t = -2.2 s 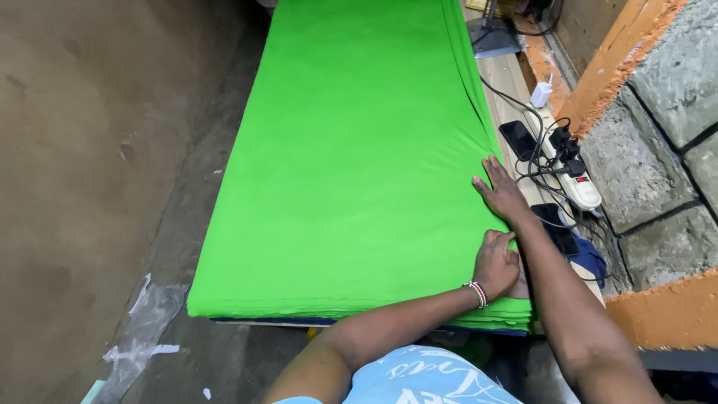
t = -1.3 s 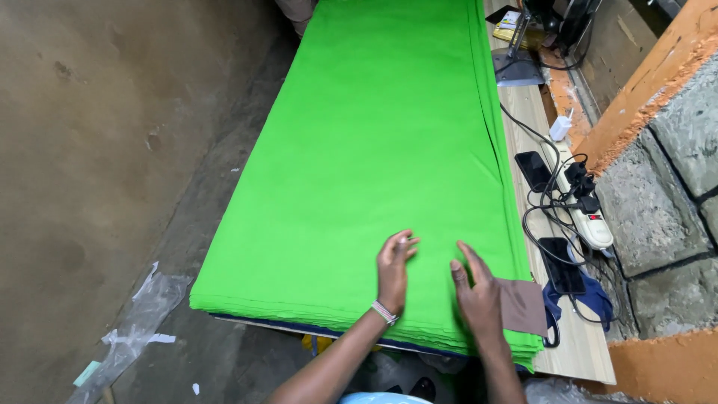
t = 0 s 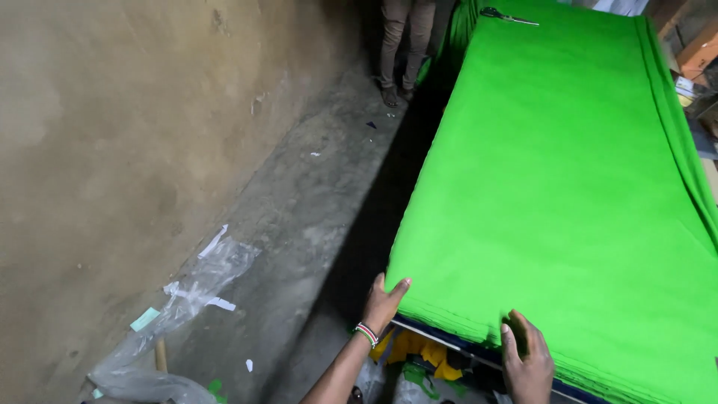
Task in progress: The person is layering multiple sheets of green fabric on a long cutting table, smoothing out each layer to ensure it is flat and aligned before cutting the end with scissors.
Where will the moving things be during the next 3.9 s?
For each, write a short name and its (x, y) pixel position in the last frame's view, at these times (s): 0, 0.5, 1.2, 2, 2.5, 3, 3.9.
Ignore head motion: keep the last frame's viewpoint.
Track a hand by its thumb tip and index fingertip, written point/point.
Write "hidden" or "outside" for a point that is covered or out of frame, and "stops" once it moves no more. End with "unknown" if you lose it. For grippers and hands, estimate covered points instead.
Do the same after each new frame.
green fabric sheet: (451, 43) (451, 43) (393, 194) (365, 217) (367, 239) (321, 217) (345, 191)
left hand: (409, 280)/(386, 275) (409, 279)/(383, 274) (356, 225)/(352, 202) (287, 337)/(284, 331) (236, 326)/(260, 310) (168, 244)/(177, 233) (252, 256)/(264, 247)
right hand: (505, 331)/(514, 313) (508, 321)/(507, 307) (509, 175)/(463, 162) (367, 287)/(372, 278) unknown

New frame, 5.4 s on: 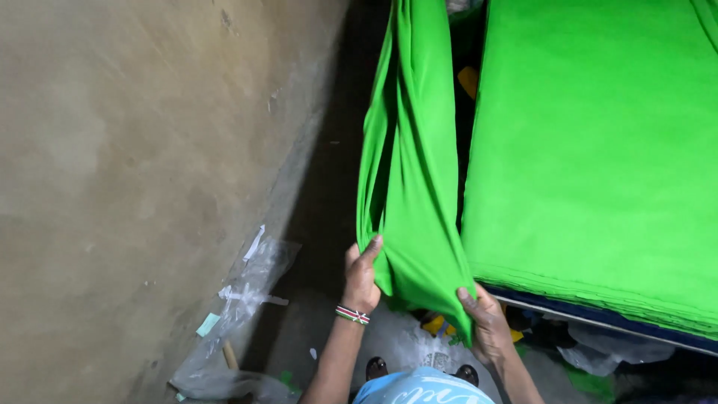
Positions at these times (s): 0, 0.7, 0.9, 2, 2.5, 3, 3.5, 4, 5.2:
green fabric sheet: (413, 174) (412, 163) (429, 181) (438, 177) (418, 163) (415, 198) (413, 206) (417, 216) (387, 182)
left hand: (379, 242)/(379, 236) (419, 284)/(415, 271) (371, 260)/(373, 242) (432, 260)/(426, 259) (429, 264)/(431, 262) (424, 260)/(423, 260) (414, 278)/(416, 277) (410, 289)/(418, 284) (272, 210)/(251, 204)
right hand: (461, 294)/(453, 280) (442, 291)/(437, 295) (475, 280)/(494, 299) (471, 273)/(472, 273) (438, 284)/(439, 282) (433, 276)/(434, 273) (423, 289)/(423, 286) (417, 300)/(421, 299) (400, 277)/(401, 288)

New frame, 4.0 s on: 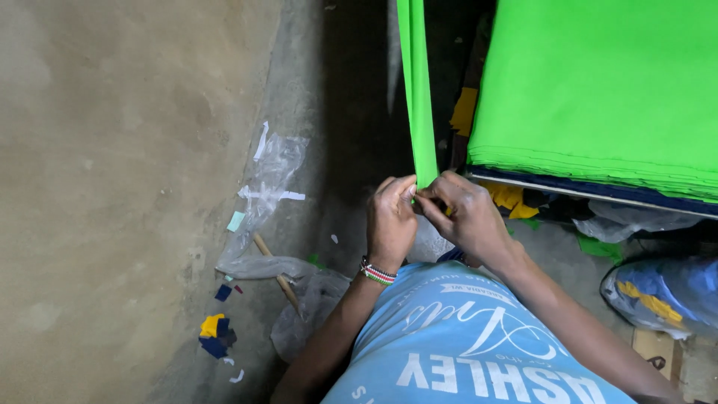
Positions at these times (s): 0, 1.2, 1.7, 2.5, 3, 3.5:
green fabric sheet: (417, 95) (337, 57) outside (410, 28) outside outside
left hand: (411, 186)/(420, 180) (116, 139)/(73, 132) unknown
right hand: (417, 199)/(423, 197) (409, 165)/(412, 175) (402, 187)/(390, 183) (714, 171)/(712, 172) outside outside

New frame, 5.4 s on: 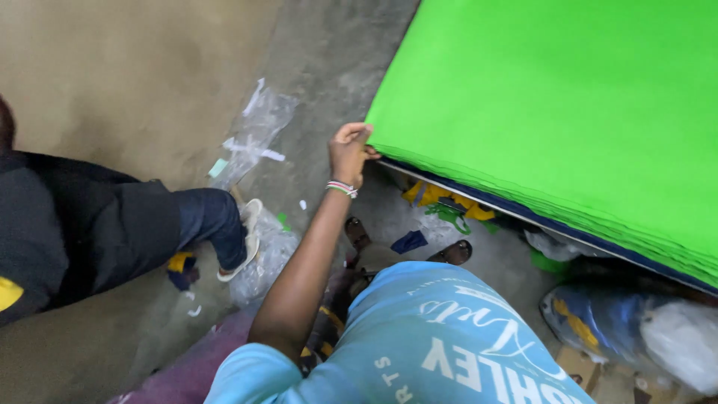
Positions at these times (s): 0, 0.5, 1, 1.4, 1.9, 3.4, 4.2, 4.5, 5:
green fabric sheet: (550, 112) (586, 129) (643, 119) (664, 84) (644, 32) (717, 60) outside (705, 9) (692, 14)
left hand: (368, 129)/(367, 129) (367, 128)/(366, 129) (364, 126)/(364, 126) (442, 104)/(427, 87) (577, 169)/(587, 120) outside outside outside/(703, 306) (709, 300)/(668, 310)

